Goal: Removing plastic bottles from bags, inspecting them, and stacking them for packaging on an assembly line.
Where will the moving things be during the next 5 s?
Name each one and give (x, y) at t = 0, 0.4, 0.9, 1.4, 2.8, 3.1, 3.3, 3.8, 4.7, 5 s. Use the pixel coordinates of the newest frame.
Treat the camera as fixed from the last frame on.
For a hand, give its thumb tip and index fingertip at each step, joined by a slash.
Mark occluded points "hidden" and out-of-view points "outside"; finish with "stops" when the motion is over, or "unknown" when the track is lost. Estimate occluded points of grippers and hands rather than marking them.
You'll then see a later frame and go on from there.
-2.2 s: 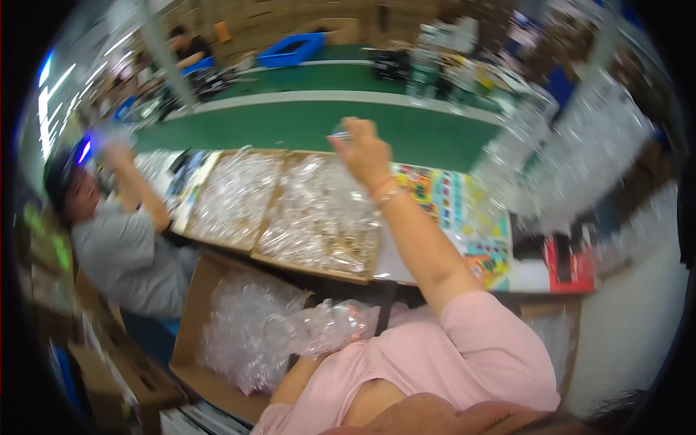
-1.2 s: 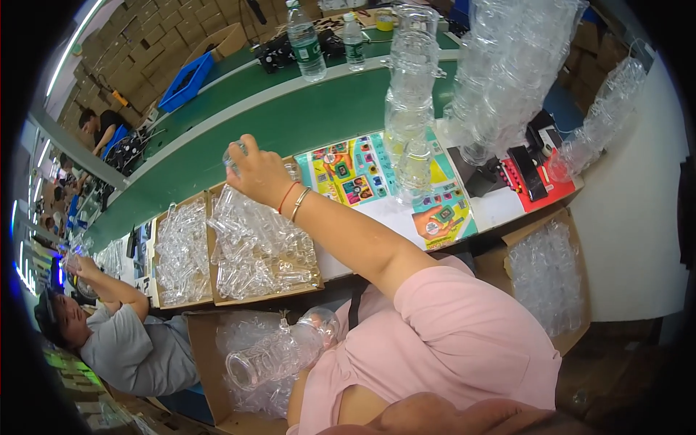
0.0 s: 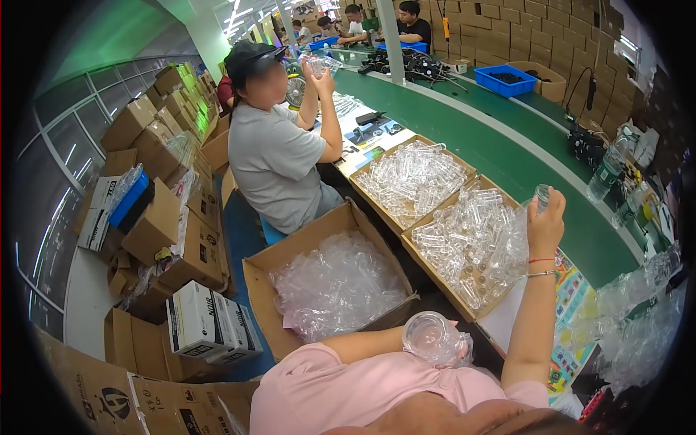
clear plastic bottle: (435, 339) (438, 335) (439, 333) (444, 335) (447, 326) (457, 311) (468, 276) (486, 298) (500, 342) (492, 299)
clear plastic bag: (514, 236) (515, 238) (515, 238) (522, 243) (533, 234) (575, 275) (558, 303) (602, 305) (594, 283) (592, 264)
left hand: (456, 320)/(459, 357) (449, 324)/(460, 347) (455, 317)/(459, 352) (450, 323)/(459, 355) (457, 342)/(473, 338) (456, 310)/(474, 318) (431, 275)/(464, 282) (448, 299)/(475, 303) (459, 331)/(478, 326) (444, 307)/(464, 288)
right hand: (537, 198)/(550, 188) (537, 200)/(550, 189) (538, 200)/(550, 190) (539, 204)/(552, 193) (559, 203)/(576, 194) (609, 237)/(626, 233) (580, 268)/(596, 262) (660, 274)/(658, 265) (668, 235)/(661, 230) (648, 225)/(638, 232)

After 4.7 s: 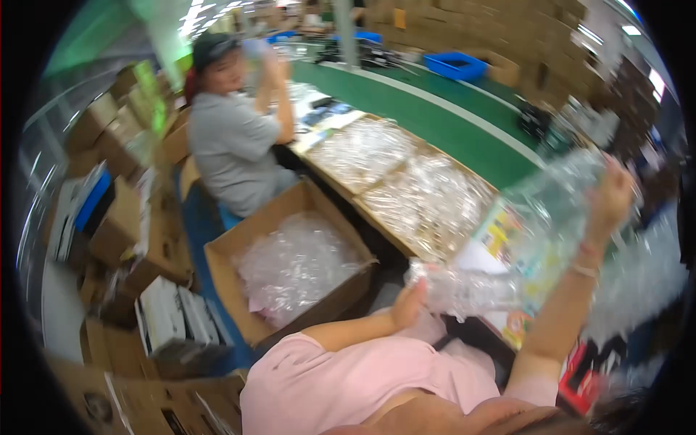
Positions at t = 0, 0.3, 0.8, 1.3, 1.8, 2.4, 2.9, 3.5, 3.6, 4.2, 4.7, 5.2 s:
clear plastic bottle: (462, 291) (446, 248) (448, 245) (498, 219) (555, 241) (530, 235) stops
clear plastic bag: (544, 217) (533, 200) (512, 206) (564, 159) (621, 217) (540, 314) (512, 310) (505, 302) (508, 309) (528, 258) (570, 267) (610, 221)
left hand: (416, 280)/(435, 275) (397, 253)/(414, 237) (410, 253)/(427, 237) (466, 233)/(489, 217) (524, 263)/(532, 242) (493, 280)/(484, 272) (504, 292)/(501, 295) (481, 305)/(478, 298) (483, 307)/(481, 297) (520, 214)/(518, 202) (579, 228)/(570, 221) (613, 160)/(610, 163)
right hand: (612, 163)/(605, 162) (589, 157)/(580, 166) (560, 173)/(554, 176) (560, 235)/(568, 217) (589, 258)/(601, 223) (513, 321)/(532, 304) (520, 328)/(531, 308) (527, 320)/(525, 323) (524, 323)/(523, 323) (574, 319)/(578, 314) (593, 254)/(600, 252) (643, 201)/(638, 207)

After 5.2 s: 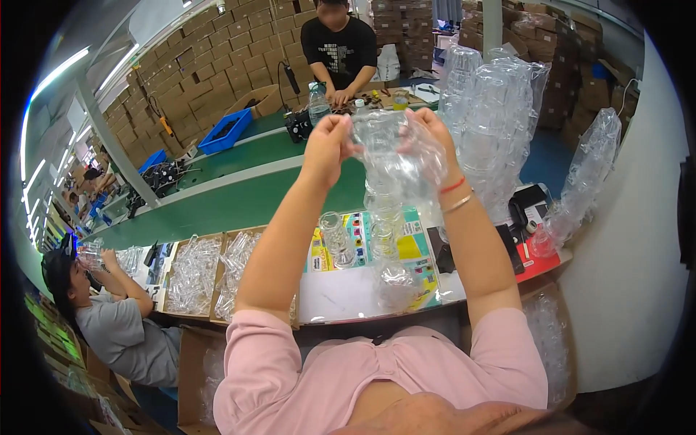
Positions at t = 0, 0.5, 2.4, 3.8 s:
clear plastic bag: (397, 158) (386, 130) (383, 158) (375, 100)
left hand: (346, 117)/(348, 121) (356, 157)/(360, 159) (340, 169)/(336, 152) (395, 332)/(399, 307)
right hand: (410, 112)/(410, 122) (404, 157)/(406, 164) (406, 283)/(412, 241) (383, 33)/outside

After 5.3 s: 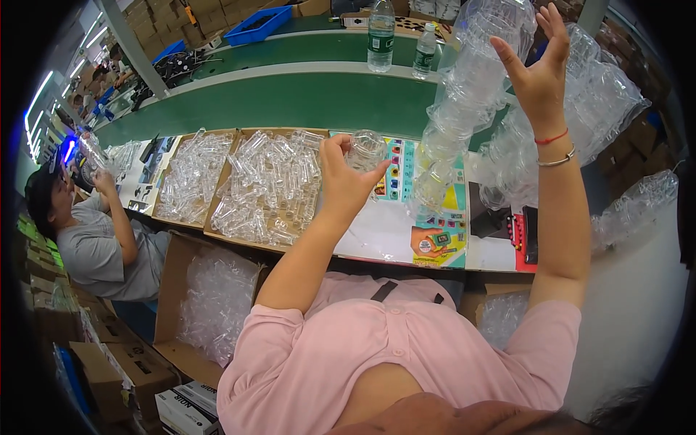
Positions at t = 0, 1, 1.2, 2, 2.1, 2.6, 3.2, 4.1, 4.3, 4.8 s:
clear plastic bottle: (367, 159) (352, 162) (352, 161) (346, 161) stops
left hand: (385, 164)/(349, 139) (383, 158)/(337, 124) (377, 145)/(339, 119) (336, 187)/(309, 151) (313, 208)/(301, 181) (269, 228)/(264, 216) (265, 225)/(265, 217) (269, 224)/(263, 213) (275, 225)/(268, 212) (279, 225)/(272, 210)
right hand: (494, 43)/(551, 7) (512, 69)/(569, 43) (508, 129)/(552, 96) (422, 221)/(456, 194) (423, 230)/(455, 205) (450, 252)/(464, 234) (446, 256)/(448, 244) (440, 247)/(464, 223) (421, 203)/(457, 173) (429, 191)/(445, 158)

